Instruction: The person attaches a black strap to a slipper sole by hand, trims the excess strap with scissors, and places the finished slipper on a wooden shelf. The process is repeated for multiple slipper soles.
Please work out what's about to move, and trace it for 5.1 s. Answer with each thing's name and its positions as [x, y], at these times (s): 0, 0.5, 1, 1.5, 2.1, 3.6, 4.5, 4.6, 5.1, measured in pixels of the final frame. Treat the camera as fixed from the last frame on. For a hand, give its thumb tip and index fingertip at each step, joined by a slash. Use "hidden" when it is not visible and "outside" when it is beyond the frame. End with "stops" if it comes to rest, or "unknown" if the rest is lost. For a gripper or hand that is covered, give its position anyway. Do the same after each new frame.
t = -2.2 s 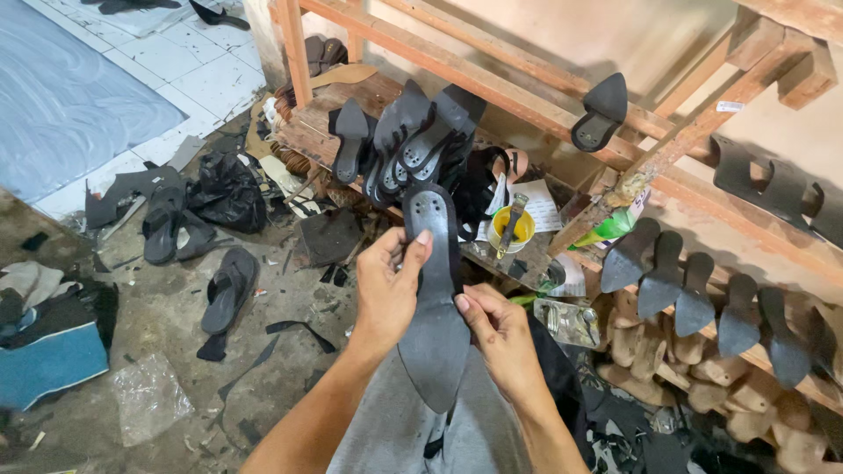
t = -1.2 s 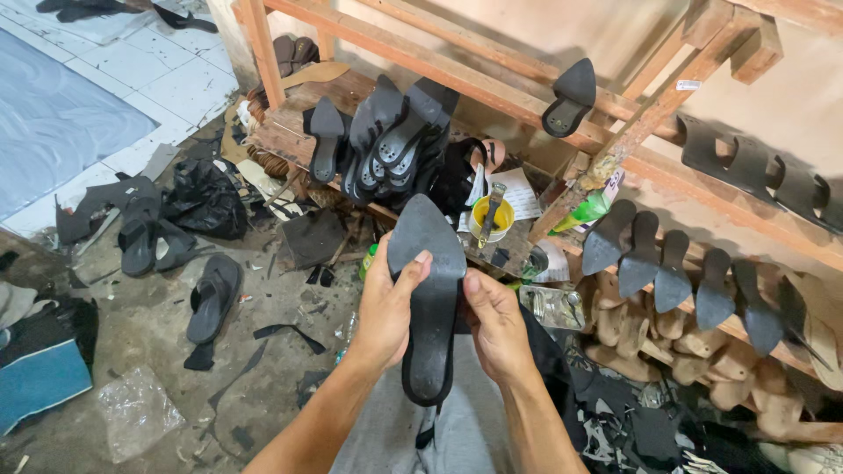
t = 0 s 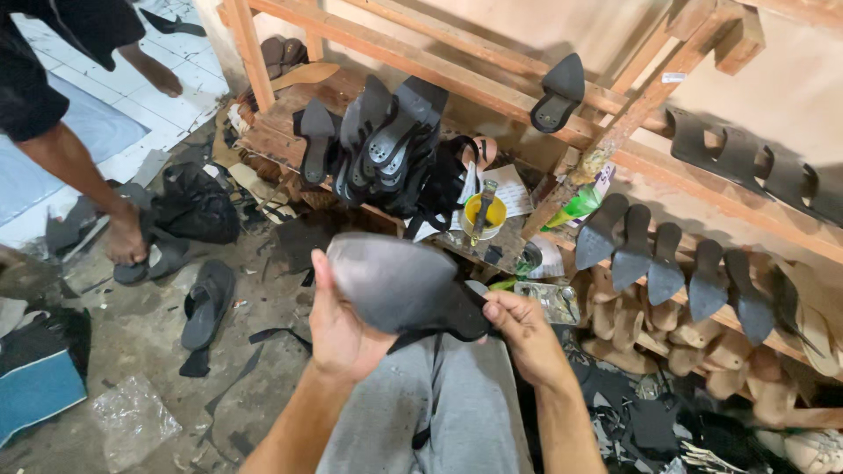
black pointed slipper sole with edge strap: [408, 287] [425, 355] [434, 326] [425, 306] [411, 290] [435, 285] [391, 280] [396, 282] [414, 310]
left hand: [319, 256]/[393, 244] [451, 307]/[447, 316] [427, 273]/[434, 286] [414, 265]/[421, 269] [396, 250]/[405, 249] [426, 276]/[426, 253] [358, 245]/[356, 228] [375, 251]/[371, 231] [411, 280]/[399, 254]
right hand: [482, 304]/[469, 317] [471, 269]/[469, 284] [461, 250]/[445, 244] [447, 280]/[440, 286] [437, 322]/[427, 327] [482, 267]/[457, 268] [453, 329]/[438, 319] [444, 327]/[433, 322] [444, 308]/[437, 308]

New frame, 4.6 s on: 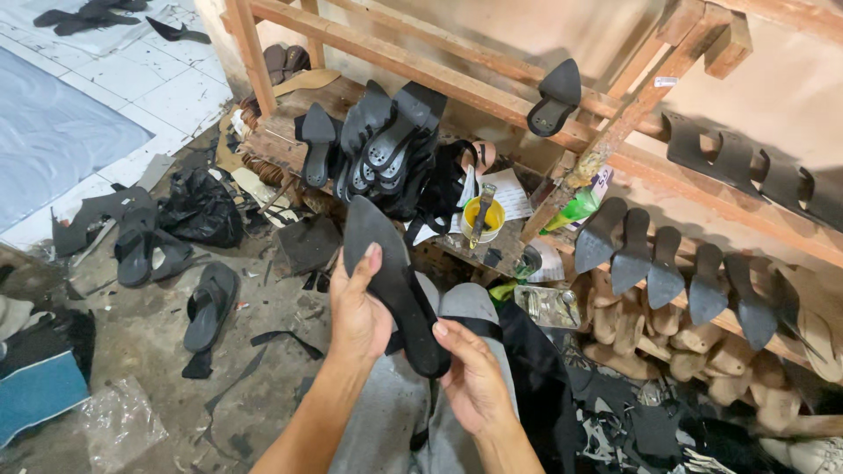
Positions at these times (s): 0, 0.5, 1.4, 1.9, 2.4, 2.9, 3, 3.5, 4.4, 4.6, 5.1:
black pointed slipper sole with edge strap: [394, 283] [411, 311] [444, 321] [445, 336] [432, 341] [437, 294] [433, 292] [384, 258] [316, 136] [321, 137] [326, 138]
long black strap: [474, 327] [474, 327] [474, 327] [474, 327] [474, 327] [474, 327] [474, 327] [474, 327] [426, 318] [421, 312] [488, 315]
left hand: [372, 252]/[370, 233] [409, 281]/[397, 256] [437, 306]/[431, 304] [453, 309]/[433, 244] [429, 271]/[423, 229] [423, 287]/[424, 289] [417, 282]/[417, 289] [364, 263]/[376, 260] [309, 145]/[317, 152] [331, 156]/[313, 138] [514, 120]/[513, 115]
right hand: [442, 329]/[430, 323] [442, 310]/[435, 310] [479, 296]/[458, 290] [457, 308]/[442, 325] [454, 312]/[436, 332] [459, 293]/[436, 306] [451, 302]/[433, 322] [456, 323]/[428, 329] [462, 335]/[461, 329] [448, 344]/[447, 330] [410, 370]/[406, 350]

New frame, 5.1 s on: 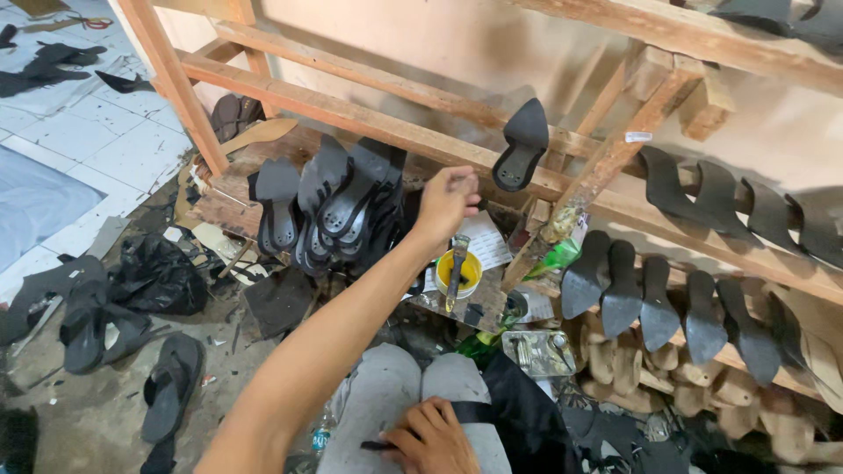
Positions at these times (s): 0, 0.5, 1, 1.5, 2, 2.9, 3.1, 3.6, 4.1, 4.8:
black pointed slipper sole with edge strap: [522, 145] [479, 161] [282, 306] [280, 193] [278, 200] stops
long black strap: [472, 412] [461, 413] [510, 393] [458, 410] [459, 380] [423, 421] [412, 420] [430, 430] [473, 440] [475, 452]
bare black pointed slipper sole: [665, 182] [665, 182] [665, 182] [665, 182] [665, 182] [665, 182] [665, 182] [664, 167] [685, 172] [535, 359]
left hand: [481, 168]/[479, 161] [480, 262]/[468, 230] [298, 306]/[294, 300] [312, 199]/[291, 185] [452, 386]/[453, 369] [289, 307]/[279, 299] [326, 335]/[316, 318] [368, 359]/[350, 337] [466, 355]/[465, 334] [444, 339]/[490, 358]
right hand: [395, 452]/[388, 431] [473, 396]/[473, 386] [508, 392]/[509, 380] [451, 405]/[448, 395] [451, 384]/[452, 374] [600, 463]/[598, 459] [651, 386]/[655, 369] [624, 167]/[688, 131] [636, 173]/[701, 138] [561, 391]/[508, 346]

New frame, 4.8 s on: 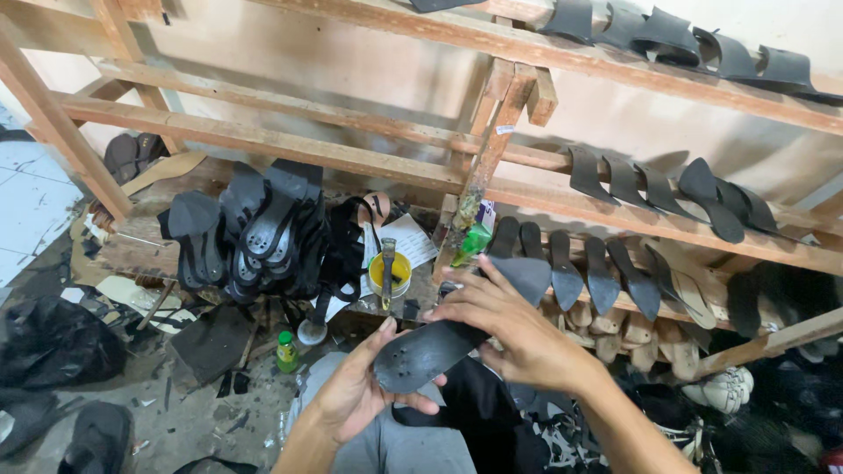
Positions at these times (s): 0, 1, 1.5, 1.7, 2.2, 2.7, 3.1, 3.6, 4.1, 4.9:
long black strap: [421, 416] [410, 415] [440, 371] [453, 341] [482, 270] [508, 206] [472, 184] [446, 330] [429, 357] [368, 349]
bare black pointed slipper sole: [461, 327] [542, 163] stops
black pointed slipper sole: [568, 21] [568, 21] [570, 14] outside outside outside [472, 20] [406, 227] [340, 325] [372, 432]
bare black pointed slipper sole: [619, 26] [619, 26] hidden hidden hidden outside [576, 13] [572, 26] [572, 26] hidden
left hand: [381, 328]/[425, 337] [391, 350]/[415, 344] [415, 357]/[440, 343] [415, 362]/[438, 348] [441, 317]/[461, 294] outside/[574, 31] [473, 18]/[472, 42] [373, 281]/[400, 291] [315, 395]/[325, 392] [351, 350]/[355, 336]
right hand: [487, 349]/[435, 319] [559, 205]/[548, 193] [563, 20]/[568, 7] outside outside [580, 68]/[592, 5] [609, 61]/[581, 17] [484, 203]/[468, 169] [431, 348]/[420, 339] [370, 349]/[360, 321]

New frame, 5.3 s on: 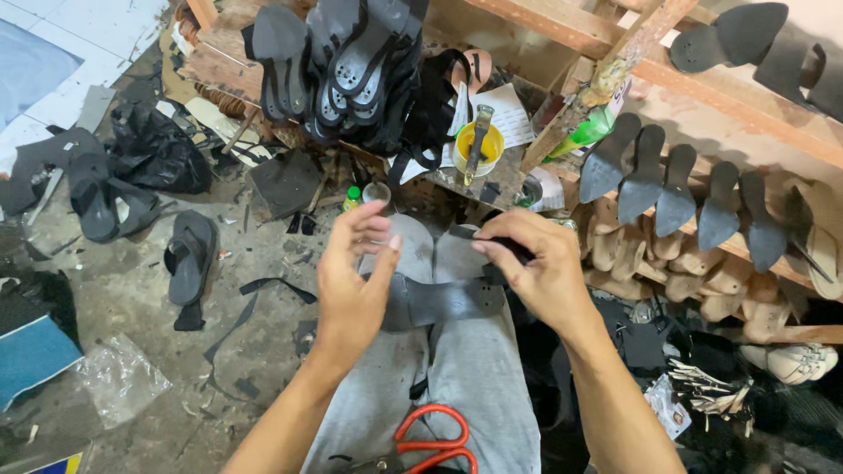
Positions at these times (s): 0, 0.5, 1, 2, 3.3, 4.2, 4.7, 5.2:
long black strap: [495, 253] [565, 271] [493, 246] [443, 253] [460, 248] [451, 246] [456, 269] [465, 243]
black pointed slipper sole: [435, 302] [420, 262] [421, 262] [417, 260] [421, 257] [415, 233] [408, 228] [417, 204]
left hand: [395, 247]/[373, 215] [394, 244]/[381, 215] [402, 219]/[399, 196] [396, 218]/[394, 191] [401, 226]/[448, 219] [389, 196]/[445, 200] [389, 192]/[441, 196] [407, 206]/[452, 202]
right hand: [485, 243]/[491, 229] [589, 198]/[599, 196] [473, 251]/[480, 240] [450, 266]/[451, 241] [435, 262]/[464, 222] [466, 264]/[456, 253] [445, 290]/[444, 258] [444, 259]/[445, 230]

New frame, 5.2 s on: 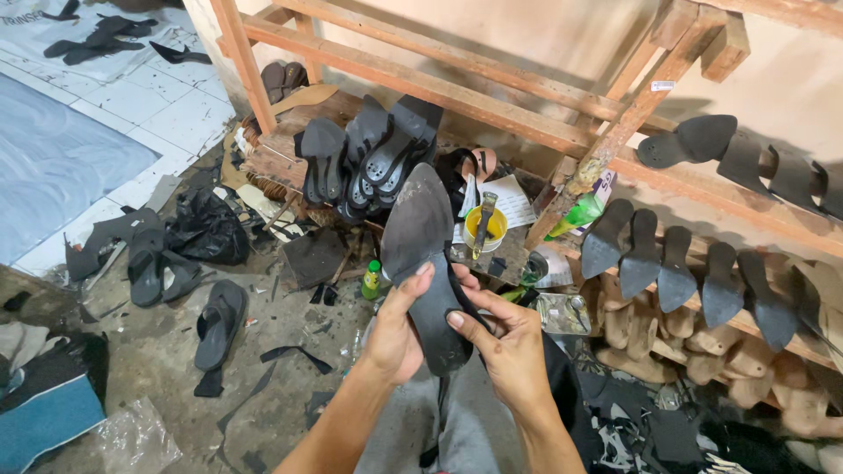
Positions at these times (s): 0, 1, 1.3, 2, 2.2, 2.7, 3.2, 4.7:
long black strap: [469, 305] [456, 316] [450, 308] [487, 292] [476, 294] [487, 290] [466, 308] [449, 316]
black pointed slipper sole: [427, 270] [385, 261] [364, 260] [442, 383] [424, 388] [436, 364] [436, 353] [418, 343]
left hand: [418, 270]/[457, 269] [371, 232]/[398, 258] [345, 230]/[374, 250] [437, 324]/[458, 318] [457, 349]/[461, 339] [440, 301]/[444, 296] [434, 286]/[437, 283] [379, 260]/[423, 290]
right hand: [450, 321]/[452, 295] [470, 337]/[462, 309] [468, 346]/[464, 319] [499, 312]/[489, 296] [496, 306]/[484, 291] [503, 324]/[499, 297] [470, 332]/[471, 304] [471, 331]/[463, 337]

